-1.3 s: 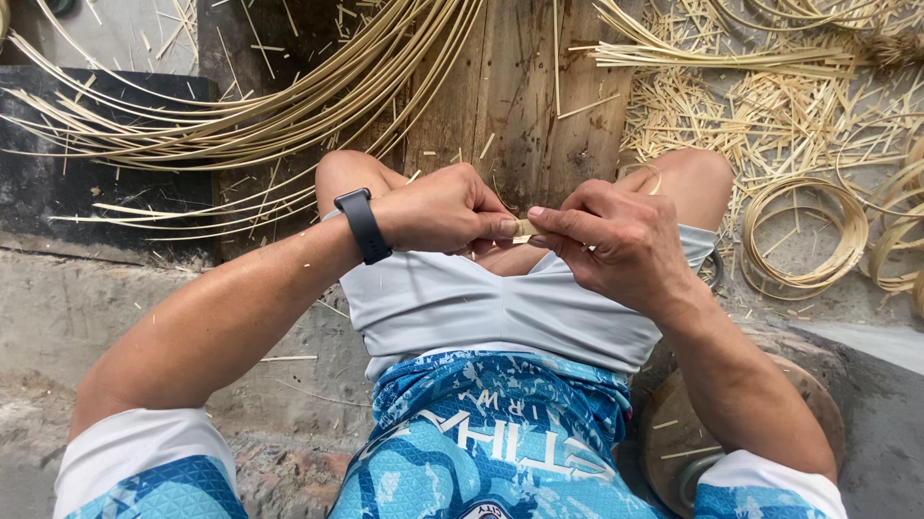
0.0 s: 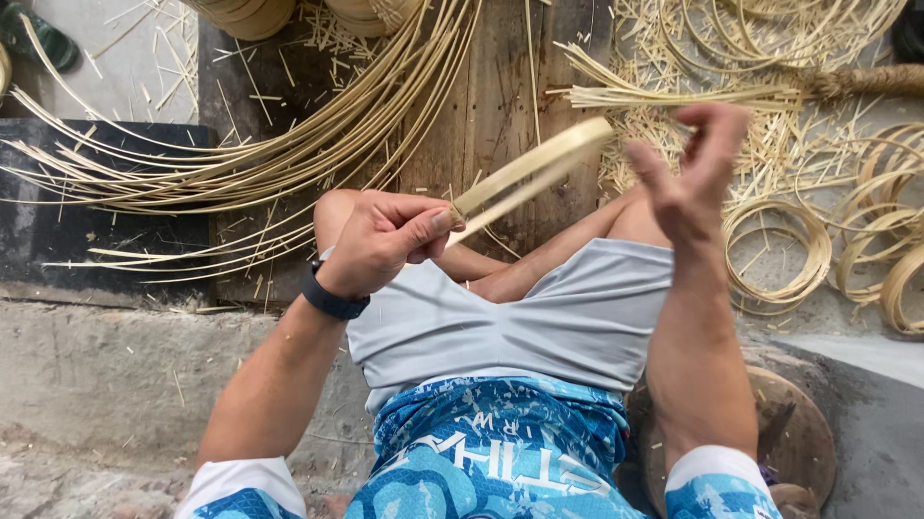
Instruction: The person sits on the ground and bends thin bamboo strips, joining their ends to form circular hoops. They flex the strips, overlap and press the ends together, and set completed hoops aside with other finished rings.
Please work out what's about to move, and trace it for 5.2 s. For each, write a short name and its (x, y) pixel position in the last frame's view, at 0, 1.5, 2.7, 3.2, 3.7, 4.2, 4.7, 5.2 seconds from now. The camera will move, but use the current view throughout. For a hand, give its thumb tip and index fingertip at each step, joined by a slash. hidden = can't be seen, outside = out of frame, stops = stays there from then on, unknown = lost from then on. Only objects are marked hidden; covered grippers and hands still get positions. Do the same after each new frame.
first bamboo hoop: (523, 180) (471, 171) (484, 159) (531, 190) (469, 150) (554, 197) (479, 139) (543, 188)
first thin bamboo binding strip: hidden (606, 299) (508, 181) (452, 95) (256, 133) (442, 81) (426, 281) (453, 176)
left hand: (443, 218)/(460, 226) (442, 235)/(456, 239) (432, 198)/(444, 215) (481, 241)/(494, 238) (480, 224)/(476, 194) (512, 261)/(512, 271) (463, 199)/(473, 200) (491, 250)/(506, 235)
right hand: (640, 142)/(675, 135) (469, 239)/(471, 237) (500, 220)/(496, 231) (449, 145)/(449, 166) (449, 255)/(459, 262) (471, 158)/(466, 187) (465, 248)/(461, 238) (474, 188)/(464, 193)

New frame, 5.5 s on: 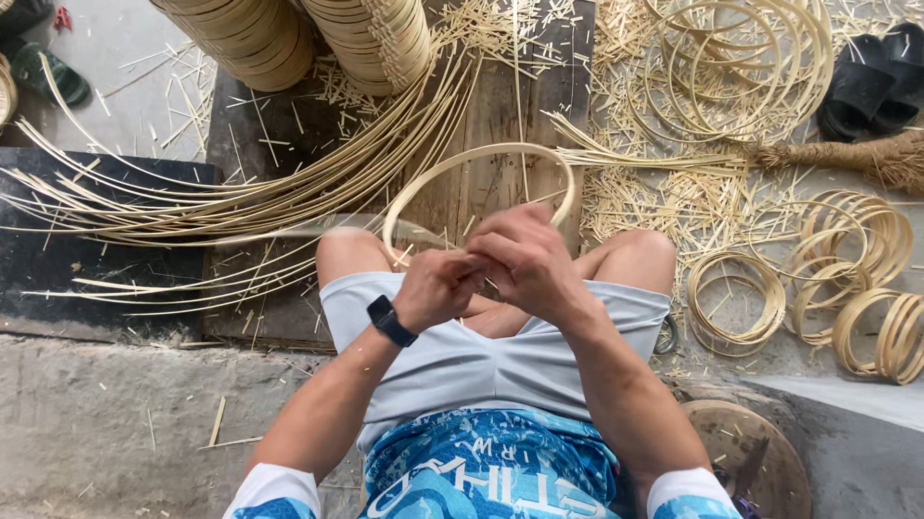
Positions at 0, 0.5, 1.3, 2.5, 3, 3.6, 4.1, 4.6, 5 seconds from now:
first bamboo hoop: (479, 209) (572, 266) (461, 191) (404, 348) (412, 363) (502, 266) (501, 267) (513, 231) (519, 241)
second bamboo hoop strip: hidden hidden hidden hidden hidden hidden hidden (510, 287) (496, 311)
first thin bamboo binding strip: (361, 223) (438, 219) (502, 254) (398, 203) (381, 230) (500, 320) (460, 284) (478, 218) (495, 177)
left hand: (478, 273)/(483, 267) (514, 302)/(517, 305) (428, 254)/(416, 230) (455, 241)/(462, 241) (461, 241)/(455, 256) (477, 234)/(481, 220) (453, 226)/(458, 213) (452, 216)/(450, 215) (412, 209)/(418, 219)
right hand: (479, 266)/(477, 254) (482, 225)/(484, 237) (439, 247)/(425, 249) (464, 253)/(467, 248) (464, 270)/(461, 266) (490, 242)/(480, 267) (454, 309)/(475, 335) (483, 190)/(470, 196) (498, 184)/(499, 198)

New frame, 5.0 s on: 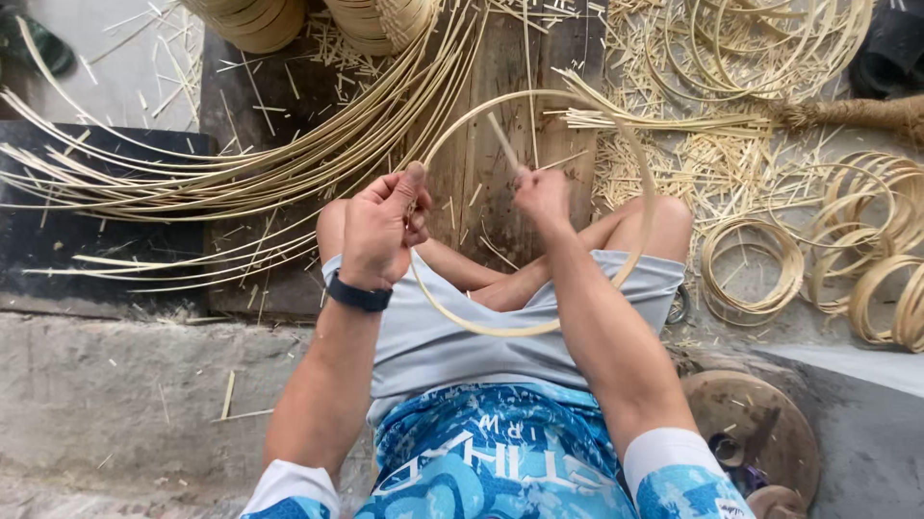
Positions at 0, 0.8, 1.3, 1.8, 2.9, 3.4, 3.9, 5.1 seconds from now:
first bamboo hoop: (530, 212) (536, 289) (525, 268) (502, 253) (506, 191) (734, 133) hidden hidden
second bamboo hoop strip: (505, 285) (468, 296) hidden hidden hidden hidden hidden hidden
left hand: (417, 180)/(424, 190) (434, 164)/(442, 236) (436, 177)/(449, 212) (393, 177)/(406, 214) (376, 141)/(378, 181) (350, 160)/(339, 150) (331, 224)/(330, 215) (347, 280)/(343, 272)
right hand: (507, 152)/(508, 167) (472, 211)/(496, 212) (536, 181)/(554, 174) (608, 156)/(599, 194) (657, 155)/(620, 193) (708, 158)/(683, 159) (677, 194)/(664, 196) (860, 198)/(859, 179)

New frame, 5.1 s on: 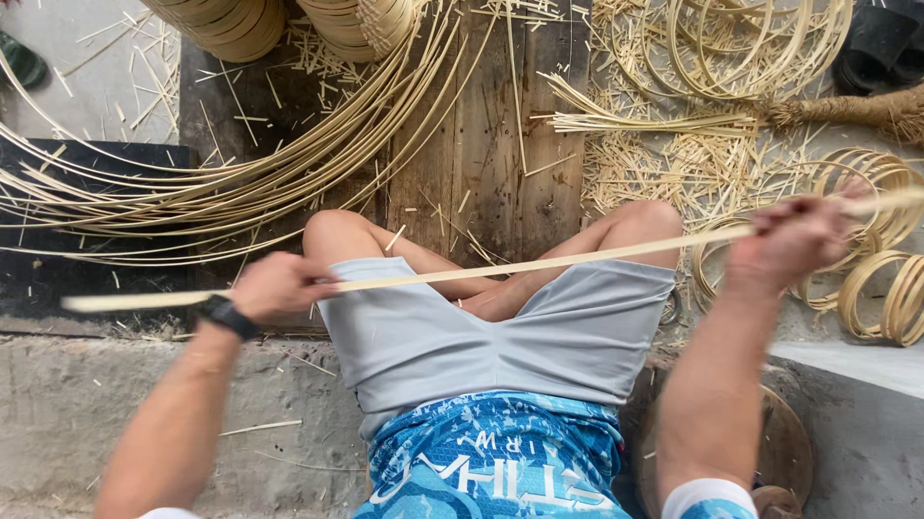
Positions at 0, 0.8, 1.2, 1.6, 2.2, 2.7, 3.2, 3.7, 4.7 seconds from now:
flat bamboo hoop strip: (498, 270) (494, 265) (478, 274) (490, 284) (507, 287) (543, 246) (430, 197) (400, 190) (394, 196)
left hand: (335, 292)/(331, 283) (406, 190)/(432, 180) (504, 226)/(495, 254) (504, 258)/(502, 272) (503, 286)/(507, 300) (478, 252)/(482, 268) (374, 242)/(390, 251) (332, 249)/(354, 253) (314, 272)/(339, 270)
right hand: (844, 197)/(843, 177) (581, 215)/(554, 211) (537, 253)/(499, 252) (533, 270)/(535, 242) (527, 291)/(520, 274) (585, 214)/(584, 199) (485, 256)/(488, 250) (499, 215)/(504, 214) (603, 109)/(600, 106)

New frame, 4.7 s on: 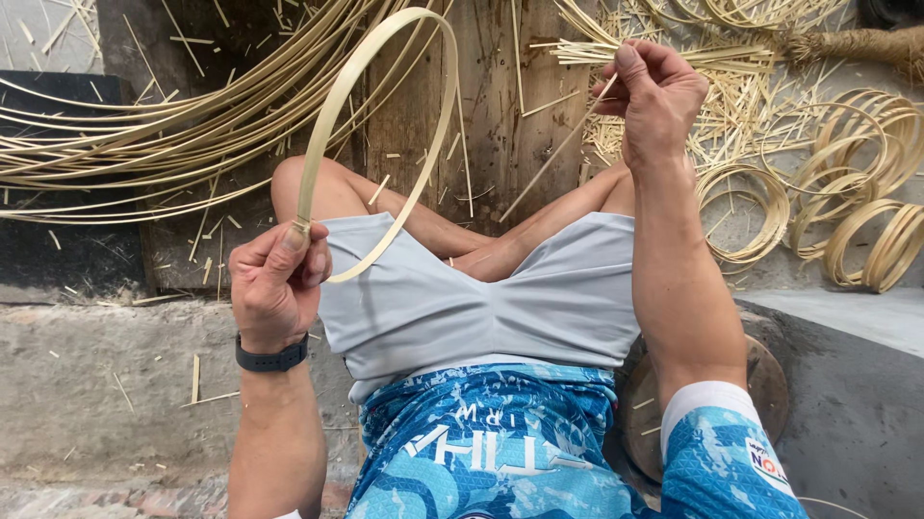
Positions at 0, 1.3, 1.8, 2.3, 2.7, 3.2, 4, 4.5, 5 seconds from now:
second thin bamboo binding strip: (560, 147) (508, 144) (447, 197) (464, 177) (412, 129) (433, 148) (474, 187) (377, 161) (494, 193)
flat bamboo hoop strip: (378, 144) (449, 95) (453, 122) (474, 160) (477, 162) (522, 178) (450, 95) (488, 130) (541, 160)
left hand: (290, 236)/(319, 232) (409, 178)/(429, 179) (437, 203)/(451, 201) (468, 215)/(473, 214) (483, 201)/(488, 195) (513, 207)/(520, 206) (458, 169)/(470, 170) (466, 207)/(479, 183) (466, 210)/(480, 219)
right hand: (622, 37)/(618, 33) (513, 175)/(509, 155) (460, 203)/(460, 196) (463, 159)/(466, 161) (508, 185)/(521, 169) (555, 143)/(548, 158) (509, 204)/(509, 212) (475, 179)/(471, 178) (507, 159)/(494, 167)

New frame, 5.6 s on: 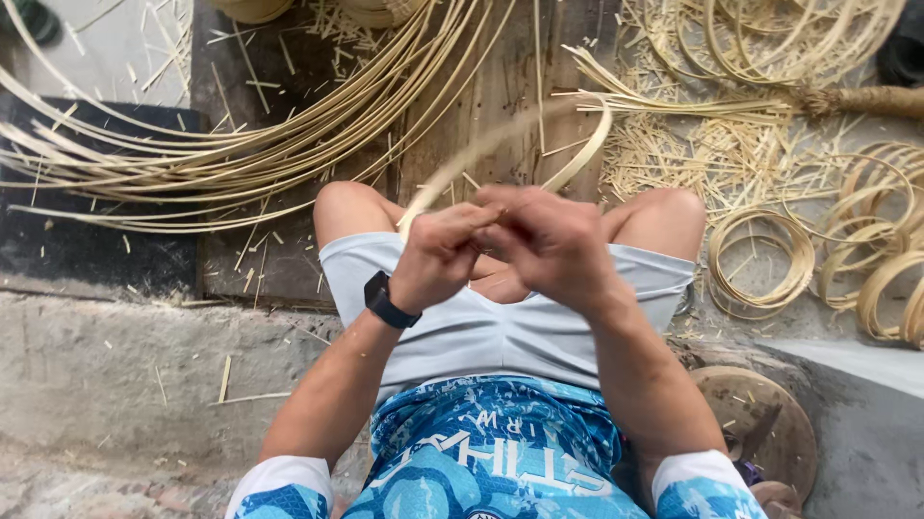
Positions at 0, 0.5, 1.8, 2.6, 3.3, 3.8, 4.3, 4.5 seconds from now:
second thin bamboo binding strip: (468, 203) (438, 193) (465, 187) hidden hidden (498, 204) (458, 197) hidden
flat bamboo hoop strip: (505, 176) (486, 168) (436, 291) (464, 331) (524, 236) (517, 231) (523, 236) (536, 251)
left hand: (488, 235)/(498, 221) (415, 217)/(398, 199) (468, 209)/(476, 206) (480, 211)/(468, 235) (489, 199)/(498, 184) (489, 192)/(492, 181) (442, 167)/(446, 180) (448, 172)/(459, 187)
right hand: (503, 236)/(502, 210) (413, 200)/(398, 198) (487, 213)/(486, 212) (478, 239)/(492, 234) (506, 193)/(504, 224) (501, 215)/(512, 243) (467, 180)/(479, 185) (462, 217)/(489, 164)

